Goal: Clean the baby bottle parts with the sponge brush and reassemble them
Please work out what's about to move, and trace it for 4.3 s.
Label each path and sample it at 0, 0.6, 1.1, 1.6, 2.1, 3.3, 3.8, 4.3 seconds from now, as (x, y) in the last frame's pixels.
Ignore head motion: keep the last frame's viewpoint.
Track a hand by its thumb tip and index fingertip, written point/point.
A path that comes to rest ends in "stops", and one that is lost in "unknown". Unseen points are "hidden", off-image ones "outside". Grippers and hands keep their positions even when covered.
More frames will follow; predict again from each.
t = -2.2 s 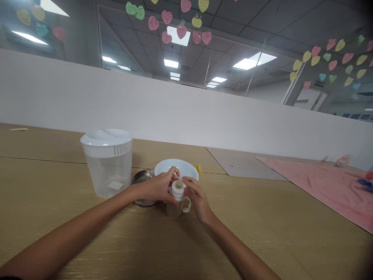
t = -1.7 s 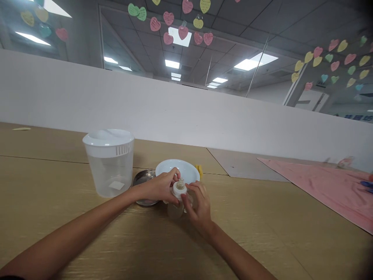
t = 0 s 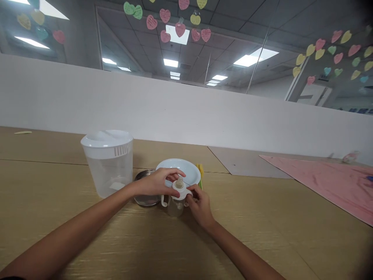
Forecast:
clear bottle cap: hidden hidden hidden (152, 184) (151, 181) (181, 183) stops
left hand: (181, 196)/(186, 177) (182, 197)/(185, 175) (175, 194)/(186, 180) (164, 162)/(163, 169) (154, 177)/(152, 179) (177, 205)/(183, 174) stops

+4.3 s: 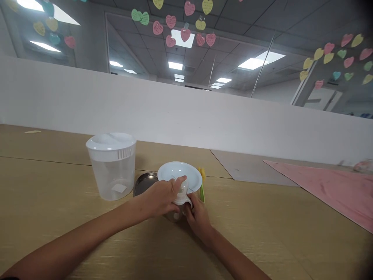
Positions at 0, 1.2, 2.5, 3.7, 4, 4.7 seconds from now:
clear nipple with weighted straw: hidden (177, 187) (179, 189) (178, 188) (175, 189) (170, 192)
clear bottle cap: (182, 188) (176, 188) (170, 176) hidden hidden hidden
left hand: (177, 210)/(184, 178) (179, 204)/(187, 181) (175, 173)/(176, 168) (186, 208)/(183, 186) (182, 189)/(182, 175) (180, 204)/(189, 180)
right hand: (187, 204)/(183, 199) (184, 208)/(178, 208) (186, 206)/(181, 206) (174, 211)/(179, 191) stops

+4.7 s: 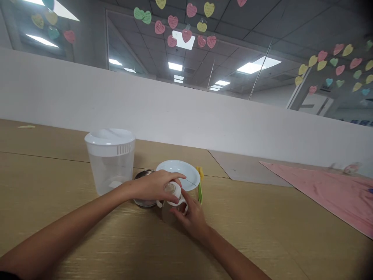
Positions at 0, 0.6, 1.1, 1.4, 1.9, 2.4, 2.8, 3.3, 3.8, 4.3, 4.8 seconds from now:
white screw collar ring: (174, 191) (176, 189) (177, 188) (171, 162) (169, 164) (166, 170) (165, 166) (175, 173) (175, 167) (175, 170) (172, 169)
clear nipple with weighted straw: (170, 188) (170, 185) (172, 187) (162, 161) (163, 165) (162, 170) (161, 165) (168, 170) (168, 166) (168, 169) (164, 169)
left hand: (179, 200)/(188, 177) (181, 198)/(188, 179) (183, 200)/(191, 183) (177, 166)/(176, 154) (176, 166)/(173, 158) (171, 175)/(173, 167) (171, 168)/(168, 155) (177, 179)/(173, 170) (175, 171)/(174, 165) (176, 177)/(171, 169) (174, 175)/(167, 173)

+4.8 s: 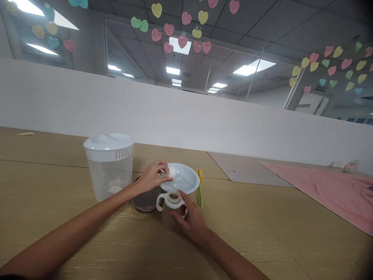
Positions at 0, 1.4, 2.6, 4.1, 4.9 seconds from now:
white screw collar ring: (171, 172) (174, 177) (180, 181) stops
clear pitcher with white lid: (110, 166) (110, 166) (110, 166) (118, 166) (135, 166)
left hand: (173, 178)/(166, 177) (174, 183)/(171, 177) (173, 181)/(176, 183) (103, 128)/(105, 139) (136, 135)/(131, 146)

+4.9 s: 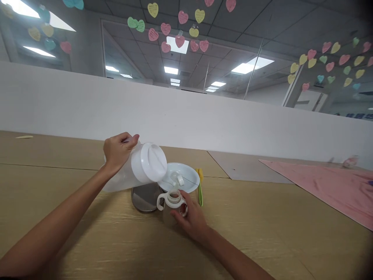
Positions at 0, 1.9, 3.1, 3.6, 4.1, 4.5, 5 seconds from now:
clear nipple with weighted straw: (159, 171) (159, 171) (166, 166) (172, 162) (180, 164) (180, 162) (181, 166)
clear pitcher with white lid: (135, 166) (114, 167) stops
yellow sponge brush with green handle: (200, 186) (200, 186) (206, 181) (216, 173) (196, 170) (195, 169) (192, 171)
left hand: (136, 136)/(130, 146) (141, 137)/(143, 141) (170, 177)/(165, 173) (171, 166)/(170, 167) (181, 165)/(180, 163) (180, 164)/(180, 164) (181, 167)/(182, 170)
right hand: (173, 211)/(177, 192) (201, 193)/(197, 190) (209, 189)/(207, 184) (217, 187)/(213, 182) (204, 187)/(200, 183) stops

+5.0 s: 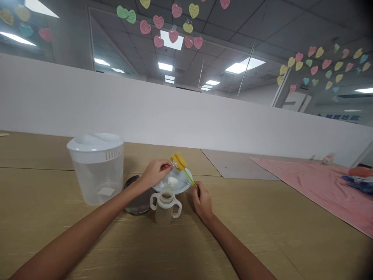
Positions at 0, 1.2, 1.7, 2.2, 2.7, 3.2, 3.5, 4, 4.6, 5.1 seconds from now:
clear nipple with weighted straw: (174, 166) (171, 169) (169, 162) (164, 162) (150, 162) (136, 191) (143, 195) stops
clear bottle cap: hidden hidden hidden hidden hidden hidden hidden (164, 168) (166, 164) (165, 176)
yellow sponge brush with green handle: (185, 170) (185, 172) (185, 172) (183, 170) (191, 168) (186, 170) (184, 172) (185, 171) (179, 179) (190, 171)
left hand: (173, 167)/(174, 170) (174, 167)/(173, 176) (169, 164)/(167, 163) (162, 164)/(161, 168) (150, 160)/(144, 164) (145, 173)/(144, 175) (167, 180)/(171, 169) (164, 171)/(165, 164) (169, 163)/(174, 159) (165, 179)/(169, 171)
right hand: (195, 187)/(191, 185) (195, 187)/(190, 185) (195, 187)/(190, 185) (196, 186)/(192, 178) (198, 183)/(197, 176) (195, 184)/(194, 179) (194, 185)/(192, 180) (195, 184)/(192, 181) (188, 191)/(186, 188) (196, 184)/(196, 182)

